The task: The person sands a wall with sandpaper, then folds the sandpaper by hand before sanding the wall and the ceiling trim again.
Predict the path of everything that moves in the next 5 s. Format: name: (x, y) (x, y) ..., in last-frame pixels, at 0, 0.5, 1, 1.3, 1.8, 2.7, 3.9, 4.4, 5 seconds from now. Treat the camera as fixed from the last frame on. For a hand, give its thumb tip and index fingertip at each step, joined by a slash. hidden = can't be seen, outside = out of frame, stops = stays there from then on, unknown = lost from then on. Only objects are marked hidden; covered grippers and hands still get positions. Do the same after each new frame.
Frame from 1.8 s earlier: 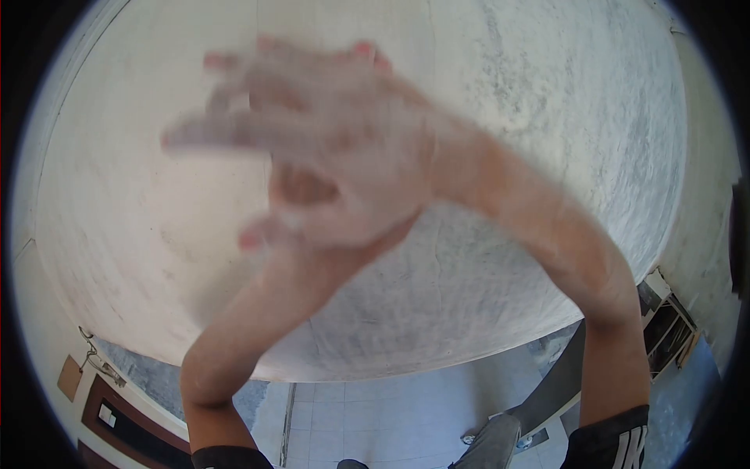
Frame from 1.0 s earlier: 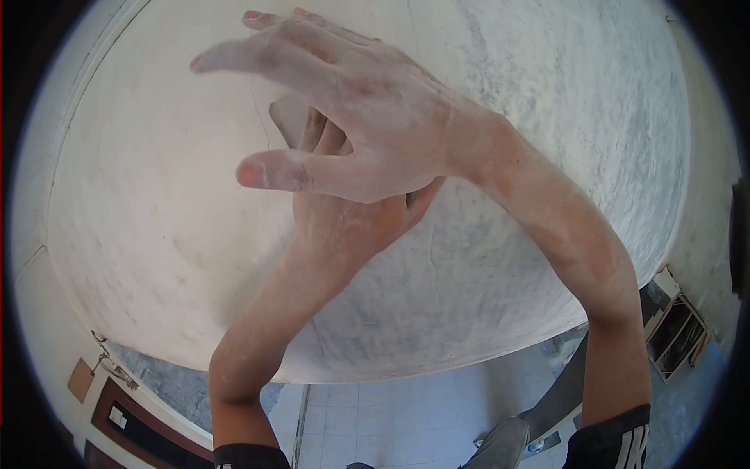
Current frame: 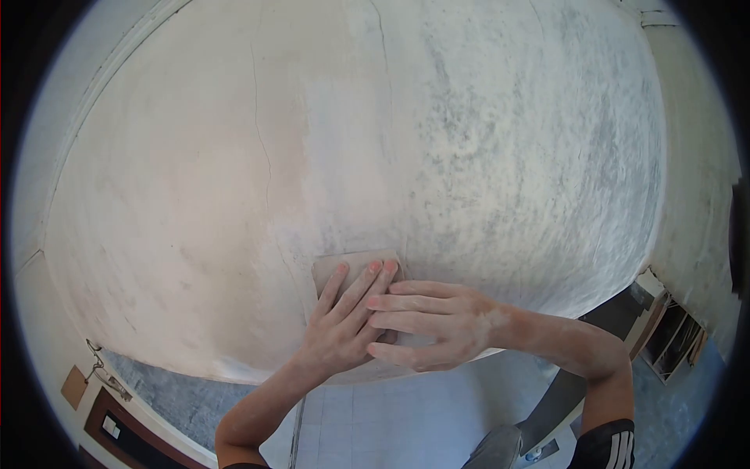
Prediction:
sheet of sandpaper: (355, 293) (449, 318) (509, 192) (456, 154) (436, 188) (435, 252) (456, 210) (448, 161) (448, 146)
left hand: (393, 316)/(396, 287) (401, 368)/(397, 364) (312, 120)/(308, 98) outside (285, 1)/(279, 4) (279, 4)/(275, 6) (273, 14)/(266, 19) (280, 8)/(274, 11) (281, 12)/(276, 14)
right hand: (397, 350)/(377, 348) (462, 341)/(443, 314) (464, 226)/(435, 178) (405, 176)/(392, 122) (384, 212)/(379, 166) (389, 266)/(389, 215) (416, 225)/(414, 181) (398, 169)/(403, 119) (389, 148)/(396, 92)

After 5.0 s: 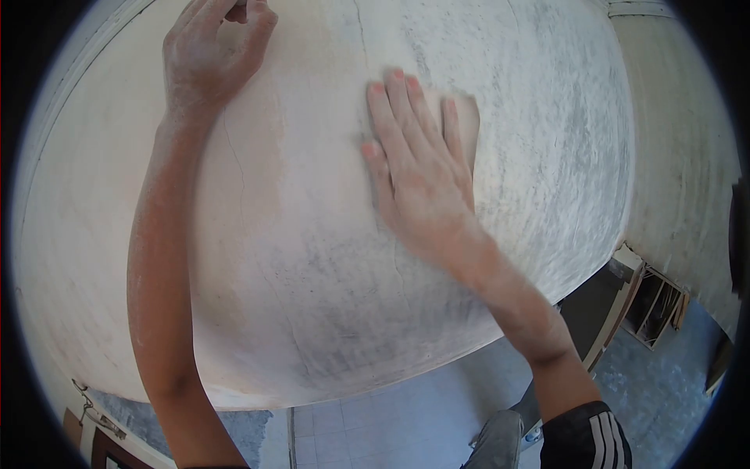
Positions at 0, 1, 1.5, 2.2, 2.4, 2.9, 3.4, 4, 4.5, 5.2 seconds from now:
sheet of sandpaper: (436, 141) (436, 191) (426, 156) (437, 192) (435, 200) (434, 226) (503, 168) (551, 256) (604, 309) (428, 430)
left hand: (255, 3)/(249, 6) (256, 11)/(244, 22) (256, 10)/(249, 20) (262, 19)/(253, 30) (265, 22)/(255, 31) (275, 21)/(268, 23) (269, 26)/(267, 30) (299, 192)/(292, 194) (321, 446)/(308, 435) (420, 445)/(404, 436)
right hand: (374, 146)/(379, 86) (384, 214)/(390, 153) (351, 177)/(377, 98) (392, 204)/(394, 148) (389, 212)/(394, 158) (387, 253)/(382, 202) (466, 172)/(473, 122) (526, 277)/(527, 244) (599, 316)/(603, 299) (441, 414)/(428, 417)

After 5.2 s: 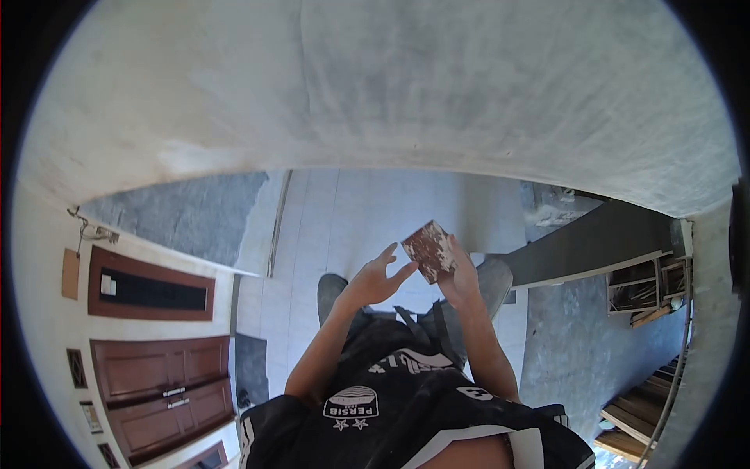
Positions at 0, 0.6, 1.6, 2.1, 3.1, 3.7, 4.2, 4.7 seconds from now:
sheet of sandpaper: (429, 251) (414, 256) (415, 253) (415, 257) (419, 256) (422, 253) (420, 250) (428, 249)
left hand: (414, 267)/(398, 245) (405, 260)/(404, 245) (411, 264)/(412, 236) (406, 265)/(408, 238) (411, 259)/(412, 240) (413, 259)/(413, 237) (412, 258)/(415, 237) (411, 257)/(414, 246)
right hand: (452, 238)/(435, 234) (432, 253)/(431, 238) (426, 277)/(419, 245) (424, 274)/(419, 250) (433, 257)/(433, 239) (427, 265)/(419, 238) (425, 260)/(416, 237) (450, 239)/(444, 230)

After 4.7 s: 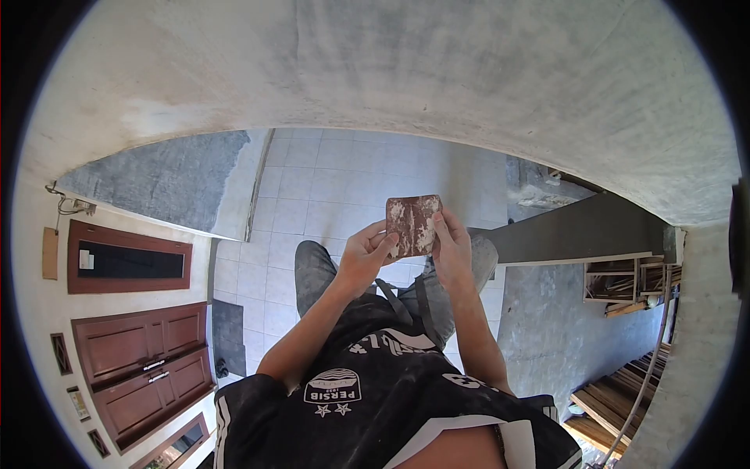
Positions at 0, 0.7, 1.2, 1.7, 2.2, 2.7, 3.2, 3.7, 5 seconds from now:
sheet of sandpaper: (412, 225) (411, 216) (413, 215) (413, 217) (382, 211) (387, 208) (376, 218) (382, 227) (372, 221)
left hand: (394, 234)/(398, 221) (404, 239)/(407, 212) (401, 237)/(407, 208) (395, 221)/(399, 211) (376, 210)/(377, 206) (385, 209)/(384, 203) (377, 216)/(378, 216) (377, 221)/(386, 215) (375, 223)/(377, 212)
right hand: (438, 216)/(431, 206) (416, 230)/(420, 222) (414, 229)/(417, 226) (434, 222)/(427, 213) (396, 240)/(405, 204) (392, 227)/(392, 211) (388, 246)/(403, 215) (380, 250)/(400, 220) (375, 262)/(378, 225)

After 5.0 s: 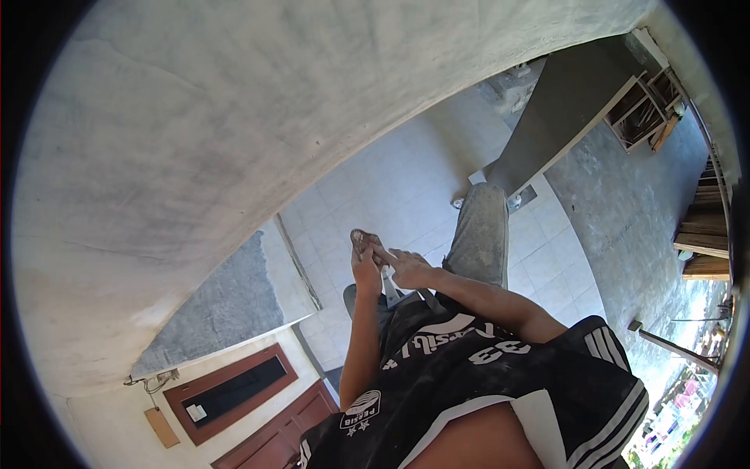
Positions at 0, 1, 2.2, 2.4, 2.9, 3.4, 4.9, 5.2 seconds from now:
right hand: (397, 276)/(379, 244) (404, 255)/(403, 242) (399, 253)/(386, 243) (411, 201)/(360, 185) unknown

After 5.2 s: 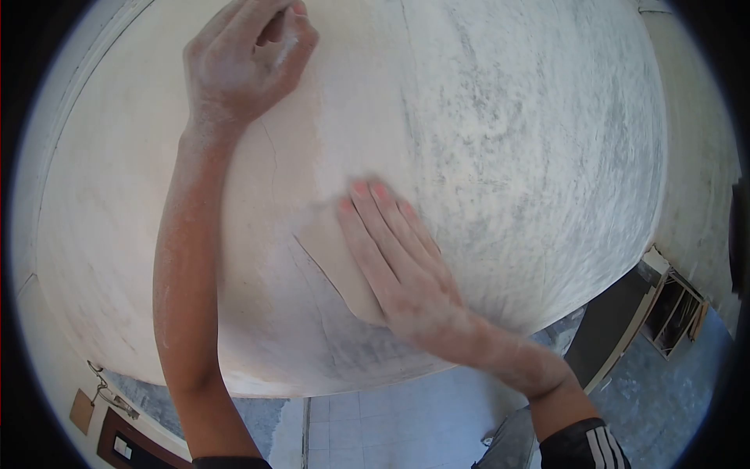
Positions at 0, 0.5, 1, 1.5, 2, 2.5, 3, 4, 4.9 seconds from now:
sheet of sandpaper: (354, 258) (325, 180) (323, 157) (347, 223) (359, 264) (338, 220) (334, 161) (354, 272) (311, 180)
left hand: (285, 9)/(286, 9) (280, 7)/(280, 10) outside/(265, 5) outside/(247, 7) outside/(254, 5) outside/(270, 12) (253, 3)/(257, 15) (276, 14)/(271, 22) (259, 17)/(261, 25)
right hand: (376, 254)/(353, 201) (343, 184)/(323, 109) (346, 189)/(330, 110) (359, 246)/(349, 176) (359, 264)/(347, 196) (349, 242)/(336, 165) (355, 209)/(343, 118) (356, 280)/(347, 212) (355, 266)/(335, 203)

